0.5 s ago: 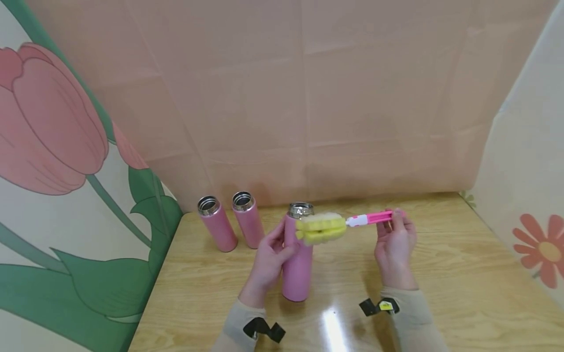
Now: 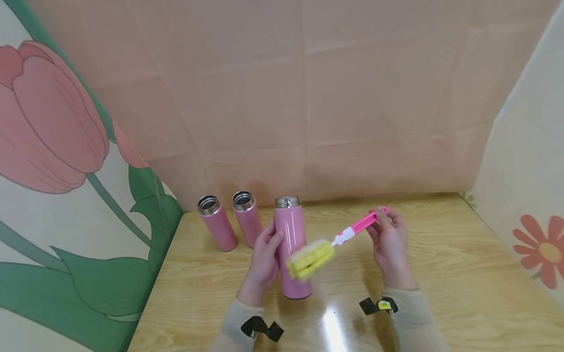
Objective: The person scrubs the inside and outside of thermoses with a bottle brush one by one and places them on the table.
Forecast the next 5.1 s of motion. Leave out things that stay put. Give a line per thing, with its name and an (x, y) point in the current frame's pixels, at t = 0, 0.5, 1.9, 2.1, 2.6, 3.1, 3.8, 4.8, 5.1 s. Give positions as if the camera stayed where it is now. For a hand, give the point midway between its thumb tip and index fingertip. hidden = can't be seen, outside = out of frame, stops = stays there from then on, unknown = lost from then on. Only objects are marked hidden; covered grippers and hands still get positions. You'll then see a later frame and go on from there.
pink thermos: (293, 248) (287, 245) (281, 234) (279, 229) (278, 231) (279, 231) (281, 232) stops
bottle brush with yellow sponge head and pink handle: (337, 242) (333, 263) (343, 252) (342, 255) (336, 263) (339, 260) (342, 261) (362, 245) (378, 238)
left hand: (293, 220) (286, 218) (276, 208) (273, 205) (270, 206) (267, 206) (271, 207) (282, 212) (286, 213)
right hand: (389, 209) (372, 214) (398, 216) (393, 222) (390, 231) (397, 232) (402, 231) (422, 223) (442, 221)

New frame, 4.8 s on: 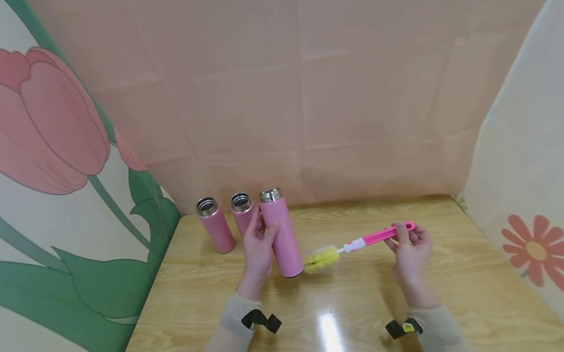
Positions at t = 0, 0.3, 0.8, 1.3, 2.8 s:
pink thermos: (281, 235) (282, 232) (285, 226) stops
bottle brush with yellow sponge head and pink handle: (357, 244) (372, 238) (379, 237) (377, 238) hidden
right hand: (414, 223) (433, 221) (442, 222) (439, 224) unknown

